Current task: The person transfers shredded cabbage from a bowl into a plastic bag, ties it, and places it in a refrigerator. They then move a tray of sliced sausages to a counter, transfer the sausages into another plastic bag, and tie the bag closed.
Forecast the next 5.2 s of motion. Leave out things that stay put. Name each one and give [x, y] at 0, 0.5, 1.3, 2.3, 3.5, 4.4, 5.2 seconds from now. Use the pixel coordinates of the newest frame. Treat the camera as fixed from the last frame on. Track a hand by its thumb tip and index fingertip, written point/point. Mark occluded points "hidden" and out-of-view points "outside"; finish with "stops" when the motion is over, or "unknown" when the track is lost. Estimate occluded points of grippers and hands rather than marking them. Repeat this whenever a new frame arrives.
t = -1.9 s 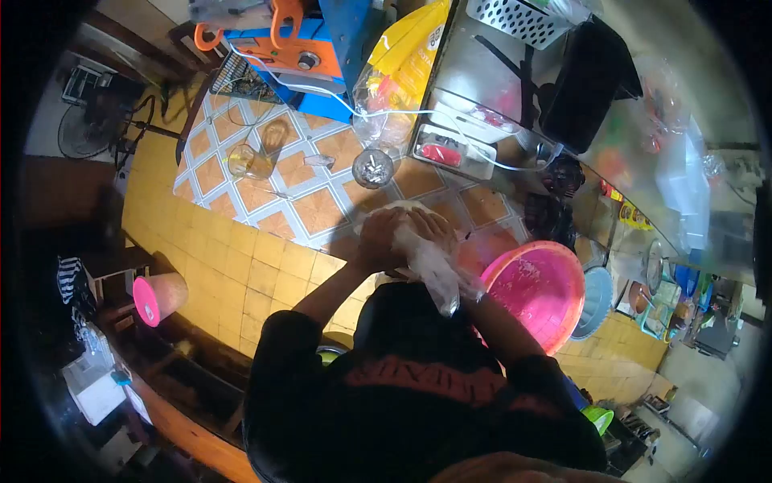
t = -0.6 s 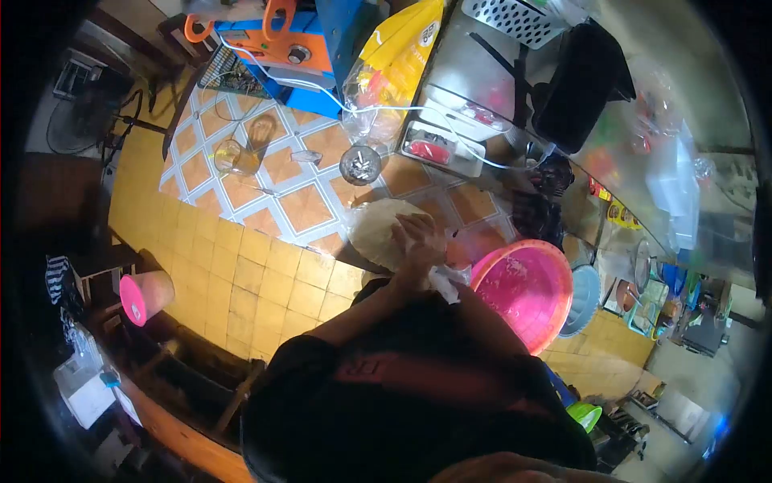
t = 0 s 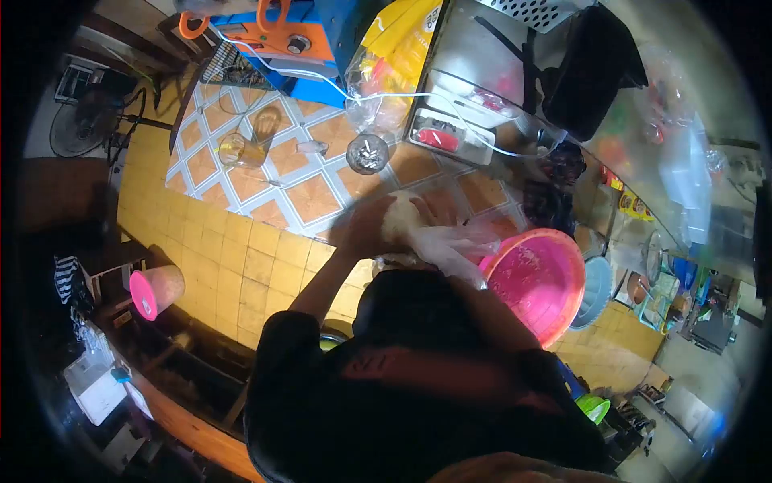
clear plastic bag of shredded cabbage: [407, 227] [413, 227] [440, 289] outside outside outside outside
left hand: [405, 239]/[394, 196] [399, 236]/[399, 213] [423, 215]/[459, 233] [426, 470]/[428, 470] outside outside outside
right hand: [418, 217]/[431, 197] [400, 230]/[400, 210] [518, 254]/[483, 242] outside outside outside outside

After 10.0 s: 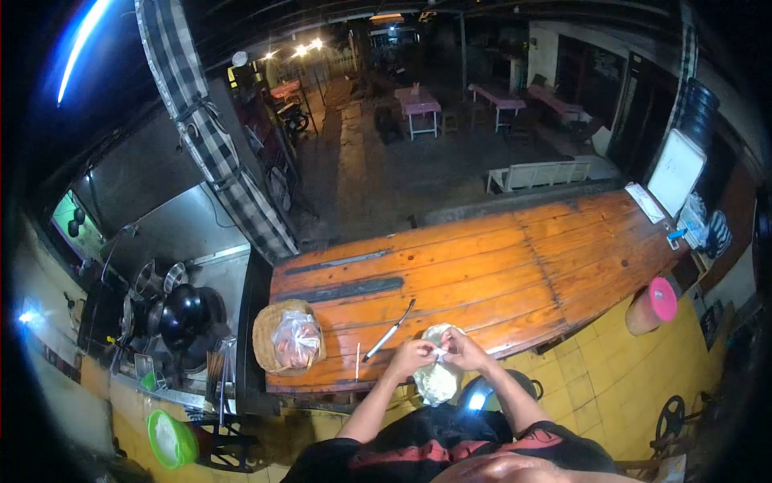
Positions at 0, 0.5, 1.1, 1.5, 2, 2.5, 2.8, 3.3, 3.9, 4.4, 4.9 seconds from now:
clear plastic bag of shredded cabbage: [439, 365] [439, 363] [435, 360] [440, 358] [438, 345] [427, 336] [425, 340] [438, 347] outside outside outside
left hand: [434, 353]/[434, 347] [440, 350]/[438, 344] [444, 348]/[447, 341] [446, 352]/[440, 346] [437, 332]/[437, 324] [402, 391]/[393, 380] [391, 462]/[387, 455] outside outside outside outside
right hand: [442, 351]/[444, 339] [448, 355]/[451, 349] [452, 344]/[455, 348] [445, 344]/[447, 347] [439, 362]/[445, 338] [436, 352]/[454, 322] [427, 324]/[438, 306] [440, 335]/[448, 318] outside outside unknown

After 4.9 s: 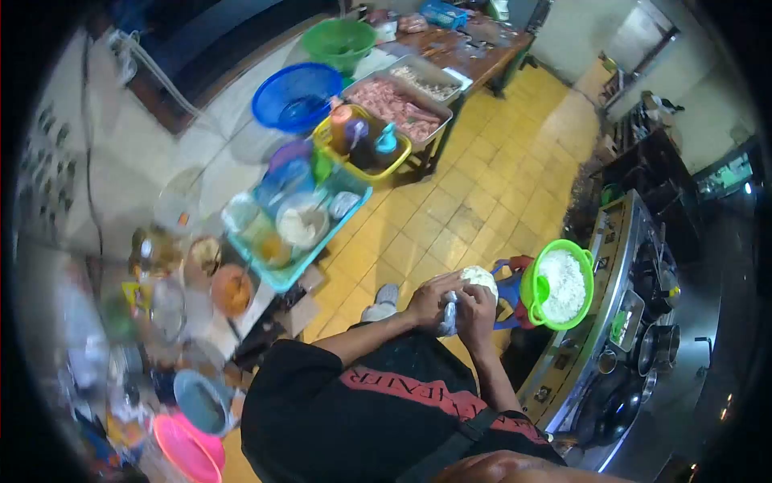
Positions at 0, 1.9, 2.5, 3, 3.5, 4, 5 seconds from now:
clear plastic bag of shredded cabbage: [468, 296] [545, 58] [539, 43] [541, 48] [547, 51] [547, 53] hidden
grey lower refrigerator door: hidden [527, 41] [527, 41] [529, 29] [548, 37] [557, 43] [557, 38]
left hand: [455, 296]/[466, 279] [537, 48]/[536, 49] [532, 37]/[533, 38] [533, 42]/[531, 45] [540, 43]/[539, 45] [540, 45]/[542, 47] [516, 50]/[514, 50]
right hand: [457, 300]/[458, 289] [580, 119]/[582, 121] [543, 36]/[540, 31] [533, 40]/[532, 37] [563, 48]/[562, 46] [578, 53]/[577, 54] [579, 51]/[578, 52]

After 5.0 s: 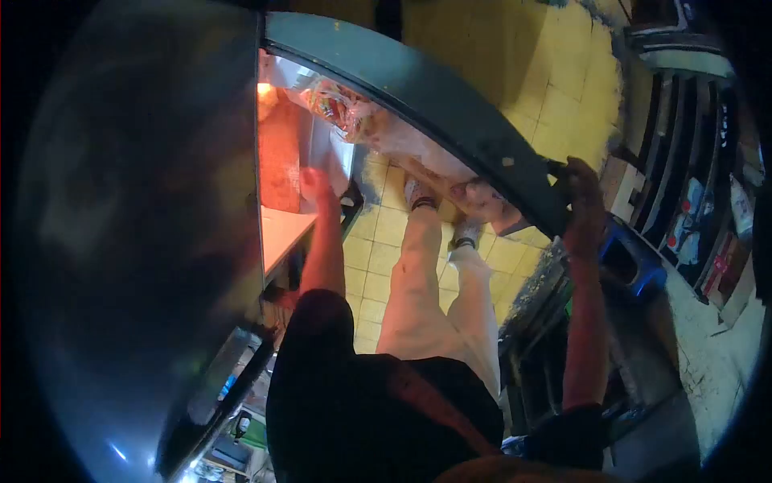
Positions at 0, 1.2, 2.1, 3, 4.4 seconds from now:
grey lower refrigerator door: [428, 123] [344, 349] [344, 349] hidden hidden
left hand: [316, 167]/[313, 160] [454, 389]/[460, 386] [440, 408]/[440, 405] [397, 431]/[399, 426] [350, 458]/[352, 453]
right hand: [576, 178]/[574, 160] [419, 363]/[409, 344] [357, 410]/[355, 406] [318, 453]/[323, 448] [305, 450]/[301, 448]

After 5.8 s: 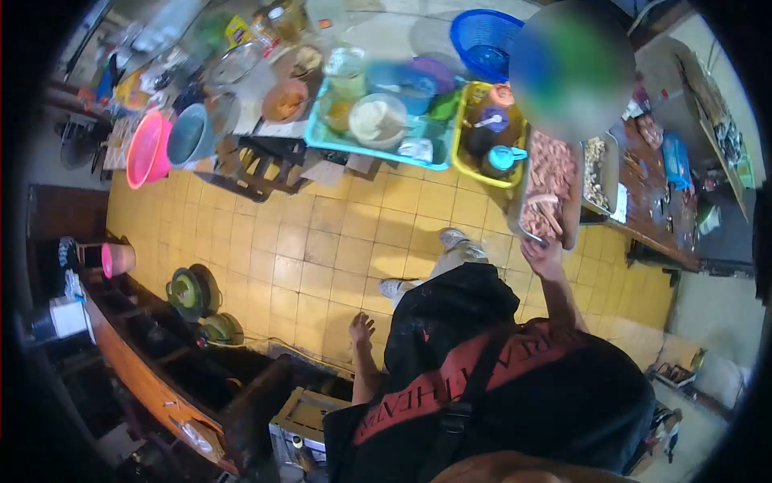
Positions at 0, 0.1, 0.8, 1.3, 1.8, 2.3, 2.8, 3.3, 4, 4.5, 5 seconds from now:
metal tray of sliced sausages: [548, 187] [545, 199] [420, 265] [234, 213] [152, 227] [109, 230] [93, 259] [86, 278] [94, 278] [107, 282] [81, 274]
left hand: [363, 310]/[363, 308] [352, 322]/[352, 320] [267, 307]/[272, 306] [209, 325]/[213, 324] [167, 305]/[171, 304] [109, 240]/[117, 240] [94, 266]/[97, 266] [86, 283]/[90, 286] [95, 284]/[99, 281] [106, 292]/[110, 295] [80, 279]/[82, 286]
right hand: [546, 233]/[536, 230] [527, 254]/[524, 249] [388, 235]/[382, 235] [243, 200]/[245, 205] [165, 225]/[169, 222] [116, 222]/[122, 216] [98, 243]/[101, 239] [87, 259]/[92, 254] [76, 228]/[78, 225] [73, 225]/[73, 224] [73, 233]/[71, 229]

